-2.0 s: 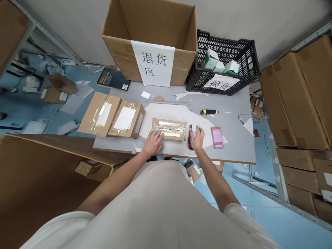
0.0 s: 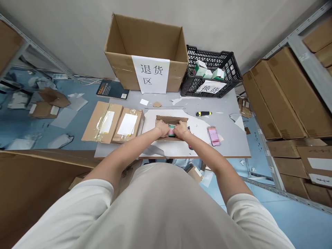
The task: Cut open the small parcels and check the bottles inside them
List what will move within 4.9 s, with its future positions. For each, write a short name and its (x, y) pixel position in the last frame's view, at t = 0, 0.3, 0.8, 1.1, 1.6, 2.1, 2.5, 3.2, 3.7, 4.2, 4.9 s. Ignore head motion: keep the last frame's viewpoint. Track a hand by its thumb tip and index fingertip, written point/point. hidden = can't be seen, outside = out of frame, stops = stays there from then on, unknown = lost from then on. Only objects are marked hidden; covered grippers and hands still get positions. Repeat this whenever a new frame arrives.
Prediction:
small taped cardboard parcel: (171, 129) (171, 132) (171, 132) (172, 132) (170, 130) (170, 130) (170, 129) (171, 111) stops
green and white bottle carton: (171, 130) (171, 130) (171, 130) (171, 130) (168, 127) (167, 124) (166, 123) (177, 135) (172, 137) (170, 137) (174, 139)
left hand: (168, 137)/(167, 133) (165, 141)/(159, 124) (165, 144)/(158, 124) (164, 146)/(160, 130) (163, 146)/(158, 129) (163, 145)/(159, 129) (164, 142)/(158, 127) (164, 124)/(157, 108) (168, 143)/(162, 125) (173, 143)/(171, 129) (175, 145)/(172, 131)
right hand: (177, 134)/(175, 134) (183, 136)/(185, 127) (182, 132)/(180, 130) (176, 132)/(173, 129) (182, 133)/(177, 127) (171, 131)/(173, 125) (169, 131)/(166, 123) (180, 143)/(175, 136) (173, 144)/(170, 135) (168, 140)/(169, 129) (178, 134)/(175, 133)

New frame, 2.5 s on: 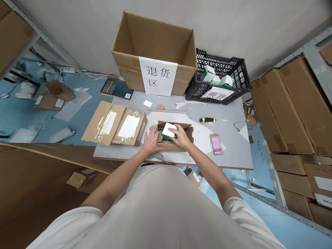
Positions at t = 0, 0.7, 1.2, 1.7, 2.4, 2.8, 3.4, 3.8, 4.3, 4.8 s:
small taped cardboard parcel: (173, 138) (175, 119) stops
green and white bottle carton: (169, 132) (180, 147) (173, 146) (172, 147) (176, 149) (176, 147) (173, 147) (172, 147) (179, 145) (157, 153)
light green bottle: hidden hidden hidden hidden hidden (175, 145) (174, 146) (185, 143) (191, 129) (179, 135)
left hand: (165, 148)/(160, 132) (166, 129)/(160, 113) (169, 151)/(164, 131) (174, 151)/(174, 136) (175, 154)/(174, 138) (173, 154)/(174, 134) (172, 153)/(173, 138) (173, 152)/(173, 140) (176, 153)/(175, 131) (185, 144)/(177, 130)
right hand: (171, 137)/(168, 129) (181, 152)/(177, 144) (173, 152)/(172, 142) (169, 147)/(171, 136) (180, 142)/(177, 140) (179, 151)/(176, 140) (178, 149)/(170, 141) (192, 150)/(186, 135) (206, 142)/(208, 129) (193, 139)/(193, 122)

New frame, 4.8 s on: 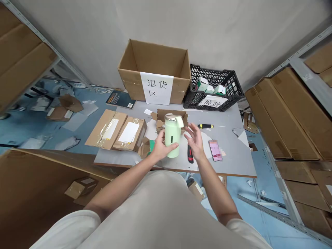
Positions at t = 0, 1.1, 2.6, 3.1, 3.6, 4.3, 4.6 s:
green and white bottle carton: (149, 147) (149, 147) hidden (158, 140) (159, 141) (166, 150) (168, 150)
light green bottle: (173, 137) (179, 136) (183, 136) (192, 136) (191, 137) (207, 141) (188, 147)
left hand: (179, 145)/(171, 133) (166, 144)/(174, 142) unknown
right hand: (185, 139)/(187, 125) (189, 119)/(184, 115) (199, 128)/(197, 121) (206, 135)/(209, 125) (201, 137)/(206, 128) (226, 149)/(232, 136) (195, 157)/(205, 143)

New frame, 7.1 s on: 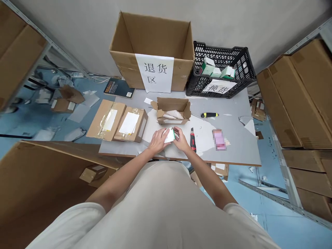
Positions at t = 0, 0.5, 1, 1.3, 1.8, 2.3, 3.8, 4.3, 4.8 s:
green and white bottle carton: (170, 136) (170, 135) (170, 135) (170, 135) (172, 132) (208, 91) (213, 55) (212, 60) (206, 81)
black plastic crate with paper label: (220, 71) (220, 71) (220, 71) (220, 71) (220, 71) (222, 68) (224, 82) stops
green and white bottle carton: (208, 66) (208, 66) (208, 66) (208, 66) (208, 66) (208, 66) (208, 66) (208, 84) (212, 85)
left hand: (171, 143)/(169, 130) (172, 142)/(170, 128) (172, 143)/(168, 128) (174, 143)/(175, 131) (175, 138)/(178, 129) (210, 97)/(215, 81) (220, 58)/(227, 34) (217, 62)/(224, 45) (206, 85)/(211, 73)
right hand: (171, 140)/(172, 128) (172, 140)/(169, 132) (172, 137)/(174, 133) (174, 135)/(177, 133) (197, 107)/(197, 107) (213, 82)/(213, 75) (209, 93)/(210, 92) (211, 90)/(209, 79) (213, 91)/(214, 75)

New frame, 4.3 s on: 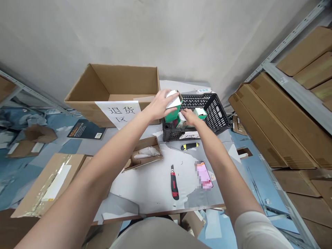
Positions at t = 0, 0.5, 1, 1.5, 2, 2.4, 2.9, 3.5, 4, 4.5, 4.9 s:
green and white bottle carton: (173, 106) (176, 119) (180, 119) (179, 122) (177, 117) stops
large open cardboard box with paper sign: (115, 96) (115, 96) (115, 96) (115, 96) (115, 96) (116, 96) (115, 106) (115, 111) (120, 115) stops
green and white bottle carton: (182, 119) (185, 119) (187, 119) (190, 120) (193, 123) (204, 126) stops
left hand: (175, 109)/(178, 94) (176, 124)/(179, 112) (182, 126)/(179, 114) (181, 132)/(179, 121) (165, 133)/(165, 122) (115, 109)/(113, 106) (105, 116)/(109, 115) (99, 135)/(104, 132) (23, 152)/(28, 149) (63, 137)/(61, 137) (66, 138)/(64, 139)
right hand: (184, 125)/(180, 115) (186, 126)/(183, 112) (185, 128)/(186, 112) (184, 130)/(188, 116) (177, 122)/(178, 111) (154, 110)/(149, 103) (153, 112)/(152, 113) (154, 128)/(151, 128) (55, 159)/(52, 156) (49, 150)/(53, 145) (55, 154)/(56, 139)

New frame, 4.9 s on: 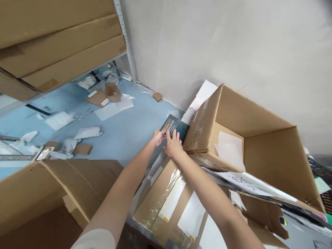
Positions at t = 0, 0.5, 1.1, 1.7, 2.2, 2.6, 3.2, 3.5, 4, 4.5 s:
small taped cardboard parcel: (258, 216) (258, 216) (258, 216) (258, 216) (258, 216) (258, 216) (243, 201) outside outside outside
large open cardboard box with paper sign: (249, 152) (249, 152) (249, 152) (244, 144) (242, 140) stops
dark book: (174, 129) (158, 131) (137, 95) (258, 168) (254, 166) (310, 201) hidden hidden hidden hidden
left hand: (168, 131)/(165, 130) (146, 135)/(144, 133) (107, 128)/(124, 111) (227, 168)/(228, 165) (226, 162)/(226, 157) (249, 194)/(247, 172) (240, 228)/(231, 211) outside outside outside
right hand: (164, 148)/(168, 131) (164, 157)/(171, 136) (209, 134)/(192, 120) (288, 182)/(276, 174) (273, 181)/(262, 172) outside (265, 240)/(265, 222) outside outside outside

